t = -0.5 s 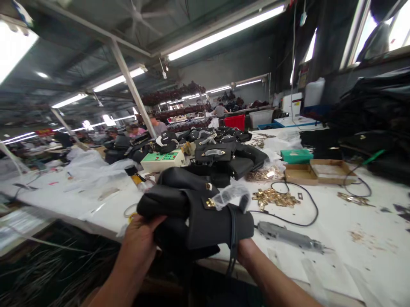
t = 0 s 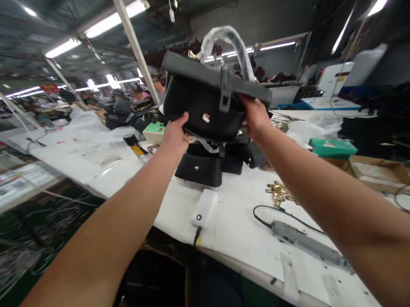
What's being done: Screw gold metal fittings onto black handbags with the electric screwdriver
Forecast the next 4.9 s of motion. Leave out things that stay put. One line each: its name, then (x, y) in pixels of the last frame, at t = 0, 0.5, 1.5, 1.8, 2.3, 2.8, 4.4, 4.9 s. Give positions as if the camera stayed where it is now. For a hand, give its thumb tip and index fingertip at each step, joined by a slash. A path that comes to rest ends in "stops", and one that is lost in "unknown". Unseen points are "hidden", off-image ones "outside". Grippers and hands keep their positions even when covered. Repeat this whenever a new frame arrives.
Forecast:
bunch of black handbags: (210, 102) (187, 132) (168, 159) stops
left hand: (190, 116)/(185, 112) (189, 139)/(182, 132) (163, 192)/(160, 185) (124, 215)/(124, 209) (105, 306)/(112, 304) unknown

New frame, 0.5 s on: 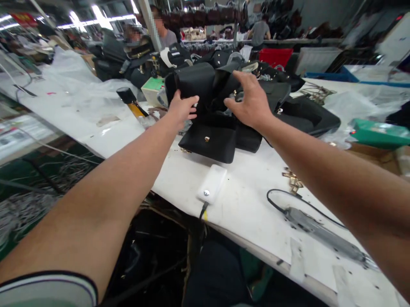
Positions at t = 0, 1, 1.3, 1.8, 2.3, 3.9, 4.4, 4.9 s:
bunch of black handbags: (197, 90) (171, 124) stops
left hand: (201, 98)/(191, 88) (166, 163)/(162, 154) (120, 183)/(121, 176) (112, 257)/(119, 254) unknown
right hand: (231, 101)/(234, 74) (201, 164)/(201, 149) (205, 199)/(207, 184) unknown

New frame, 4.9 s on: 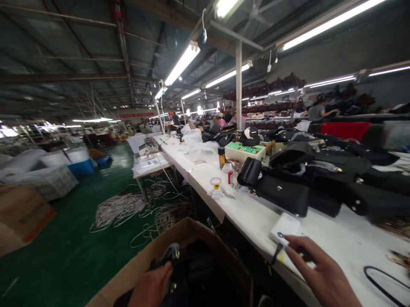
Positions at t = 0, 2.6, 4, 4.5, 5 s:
black handbag with gold clasp: (191, 273) (371, 158) stops
left hand: (172, 264)/(174, 269) outside/(389, 287) outside outside outside
right hand: (283, 247)/(279, 237) outside outside outside unknown

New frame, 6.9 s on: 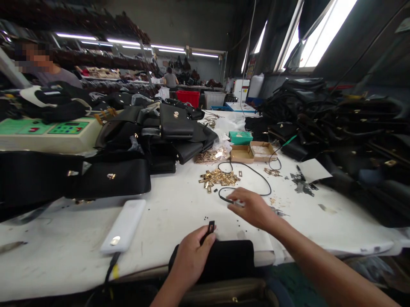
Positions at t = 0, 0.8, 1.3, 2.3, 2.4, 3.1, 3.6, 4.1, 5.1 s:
black handbag with plastic-wrapped handle: (221, 273) (215, 276) (217, 290) (222, 297) (223, 296) outside outside outside outside
gold rectangular metal fitting: hidden (209, 185) (208, 222) (210, 225) (211, 224) (219, 296) (230, 289) (227, 281) (221, 236)
left hand: (214, 233)/(218, 229) (207, 230)/(212, 229) (209, 228)/(210, 223) (211, 226)/(214, 230) (211, 226)/(215, 231) outside/(238, 293) outside/(238, 303) (217, 299)/(229, 282) (218, 263)/(224, 246)
right hand: (230, 205)/(226, 200) (209, 186)/(207, 189) (211, 218)/(212, 224) (214, 225)/(211, 230) (215, 224)/(212, 229) (225, 300)/outside (233, 282)/(230, 292) (229, 271)/(227, 279) (223, 231)/(221, 235)

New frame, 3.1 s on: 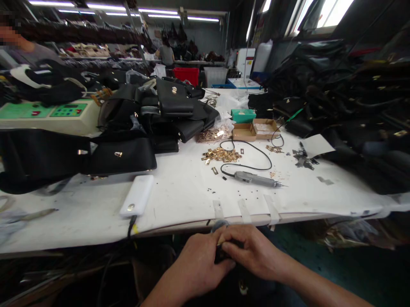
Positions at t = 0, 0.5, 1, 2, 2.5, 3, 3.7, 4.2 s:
black handbag with plastic-wrapped handle: (234, 281) (232, 276) (237, 269) (238, 259) (235, 254) (235, 251) (237, 250) (237, 254)
gold rectangular metal fitting: (220, 243) (229, 238) (226, 232) (222, 204) stops
left hand: (232, 260)/(236, 242) (245, 271)/(236, 250) (219, 247)/(229, 236) (219, 223)/(225, 211) (222, 219)/(227, 214) stops
right hand: (225, 245)/(220, 253) (231, 233)/(229, 241) (228, 225)/(226, 232) (224, 200)/(222, 203) (224, 198)/(222, 202) (228, 205)/(222, 199) (228, 205)/(221, 196) (227, 207)/(219, 196)

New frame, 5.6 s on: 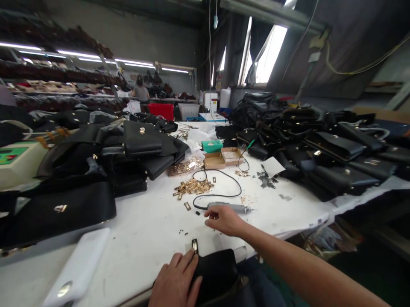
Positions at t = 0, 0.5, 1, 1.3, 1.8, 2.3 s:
black handbag with plastic-wrapped handle: (215, 280) (215, 288) (215, 298) (215, 304) outside (207, 299)
gold metal backing plate: hidden (240, 172) (237, 171) (213, 202) (197, 244) (194, 244)
right hand: (207, 223)/(205, 219) (243, 174)/(242, 174) (237, 173)/(236, 173) (215, 202)/(212, 198) (203, 243)/(200, 247) (194, 243)/(194, 241)

